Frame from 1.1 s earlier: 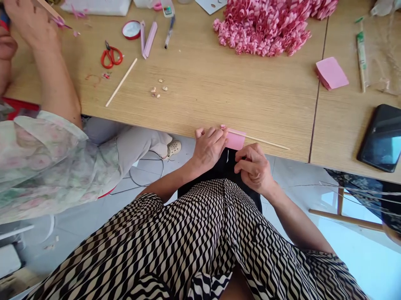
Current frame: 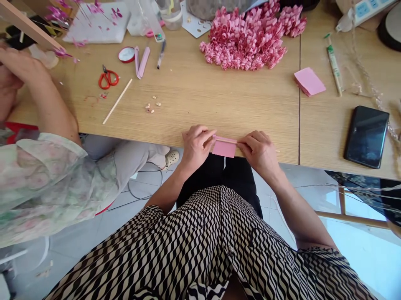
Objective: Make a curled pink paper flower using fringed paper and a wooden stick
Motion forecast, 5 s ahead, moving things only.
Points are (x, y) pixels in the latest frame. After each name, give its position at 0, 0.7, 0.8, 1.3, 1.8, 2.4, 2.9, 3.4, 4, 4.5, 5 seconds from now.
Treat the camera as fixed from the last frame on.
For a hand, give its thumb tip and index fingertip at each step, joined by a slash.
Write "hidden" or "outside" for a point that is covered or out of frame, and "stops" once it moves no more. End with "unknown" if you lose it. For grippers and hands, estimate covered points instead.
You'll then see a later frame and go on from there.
thin wooden stick: (246, 145) (247, 144) (247, 144) (248, 145) (249, 140) (242, 136) (225, 132) (238, 135) (244, 136) (239, 145) (242, 153)
left hand: (215, 137)/(216, 132) (214, 136)/(215, 137) (214, 136)/(215, 137) (216, 136)/(216, 136) (218, 138)/(217, 139) (216, 139)/(215, 138) (215, 136)/(217, 135) (214, 133)/(213, 134) (203, 148)/(204, 147) (207, 155)/(208, 154) (209, 156)/(210, 154)
right hand: (239, 143)/(237, 144) (243, 140)/(239, 143) (244, 140)/(239, 143) (242, 140)/(239, 143) (244, 137)/(240, 140) (232, 137)/(230, 136) (218, 131)/(221, 135) (229, 135)/(228, 135) (235, 134)/(228, 130) (233, 143)/(224, 143) (238, 152)/(228, 152)

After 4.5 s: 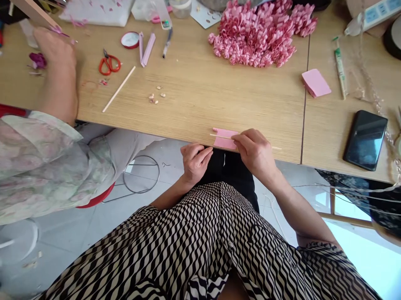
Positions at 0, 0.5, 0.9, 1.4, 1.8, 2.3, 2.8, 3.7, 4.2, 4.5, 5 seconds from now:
thin wooden stick: (245, 142) (246, 150) (240, 147) (247, 153) (248, 154) (248, 155) (248, 155) (249, 153) (249, 151) stops
left hand: (211, 150)/(212, 149) (212, 151)/(214, 149) (212, 151)/(214, 149) (214, 152)/(216, 151) (214, 151)/(217, 149) (215, 150)/(217, 147) (214, 150)/(219, 147) (217, 148)/(221, 142) (216, 150)/(219, 137) (218, 149)/(220, 142) (220, 146)/(223, 137)
right hand: (239, 139)/(229, 140) (243, 148)/(232, 149) (233, 145)/(224, 143) (243, 151)/(230, 147) (243, 152)/(229, 150) (244, 152)/(229, 151) (243, 153)/(230, 150) (242, 152)/(233, 148) (245, 148)/(233, 148) (245, 148)/(234, 148) (245, 146)/(236, 145)

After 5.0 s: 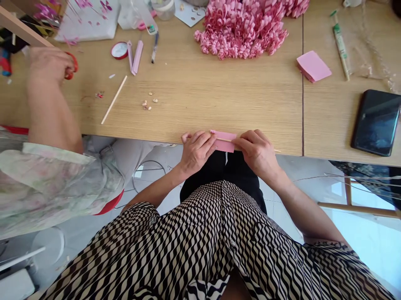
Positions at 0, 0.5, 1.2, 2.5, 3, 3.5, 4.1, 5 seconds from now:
thin wooden stick: (246, 145) (246, 144) (246, 142) (248, 139) (249, 139) (248, 138) (248, 137) (251, 137)
left hand: (216, 146)/(218, 136) (217, 147)/(219, 137) (218, 145)/(220, 135) (218, 144)/(220, 134) (219, 143)/(220, 133) (219, 147)/(219, 137) (218, 141)/(219, 133) (218, 134)/(217, 135)
right hand: (242, 142)/(233, 143) (243, 140)/(233, 142) (242, 139)/(233, 138) (242, 137)/(236, 135) (241, 136)/(235, 134) (238, 135)/(234, 137) (238, 135)/(235, 135) (245, 133)/(241, 137)

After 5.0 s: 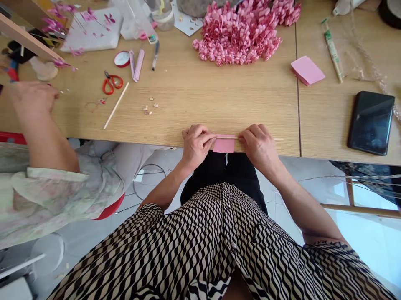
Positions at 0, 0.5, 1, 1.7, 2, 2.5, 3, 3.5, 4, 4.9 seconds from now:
pink paper square: (224, 144) (224, 144) (227, 140) (226, 138) (226, 139) (225, 132) (225, 132) (219, 133) (214, 133) (220, 137)
thin wooden stick: (249, 138) (250, 139) (250, 139) (251, 137) (248, 135) (247, 137) (248, 136) (227, 130) (225, 131) (236, 132)
left hand: (216, 137)/(216, 137) (214, 136)/(216, 131) (215, 136)/(215, 134) (214, 136)/(213, 133) (214, 136)/(213, 134) (213, 135)/(213, 135) (213, 134)/(214, 134) (215, 134)/(213, 133) (212, 134)/(213, 133) (213, 132)/(212, 128)
right hand: (244, 135)/(239, 139) (245, 135)/(240, 139) (244, 135)/(239, 139) (243, 135)/(240, 138) (243, 134)/(238, 138) (241, 133)/(238, 136) (243, 132)/(239, 135) (217, 133)/(219, 135) (215, 131)/(217, 134) (227, 133)/(225, 132)

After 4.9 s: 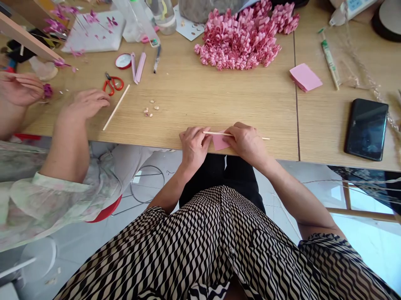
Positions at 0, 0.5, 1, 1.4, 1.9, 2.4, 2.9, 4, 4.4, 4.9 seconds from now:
thin wooden stick: (236, 136) (237, 138) (247, 129) (244, 142) (242, 141) (245, 149) (246, 150) (247, 156) stops
left hand: (213, 135)/(212, 131) (214, 135)/(213, 133) (209, 135)/(210, 129) (211, 154)/(212, 152) (211, 155)/(213, 153) (212, 157)/(213, 155) (211, 156)/(214, 153) stops
right hand: (227, 136)/(225, 135) (228, 137)/(226, 135) (238, 130)/(235, 125) (236, 142)/(229, 143) (235, 141)/(228, 141) (239, 148)/(229, 147) (239, 149)/(229, 149) (241, 154)/(228, 152) stops

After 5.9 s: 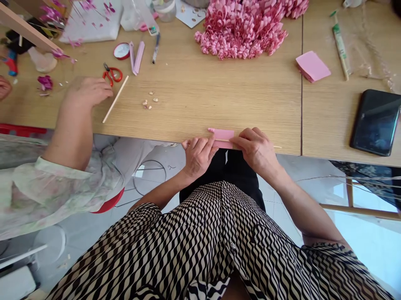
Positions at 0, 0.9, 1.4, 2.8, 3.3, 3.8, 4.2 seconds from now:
left hand: (218, 148)/(216, 135) (218, 144)/(218, 134) (221, 145)/(220, 134) (220, 141)/(220, 131) stops
right hand: (240, 140)/(231, 142) (238, 137)/(231, 139) (241, 136)/(231, 137) (247, 133)/(240, 125) (246, 133)/(239, 125) (245, 134)/(237, 126) (235, 135)/(232, 134)

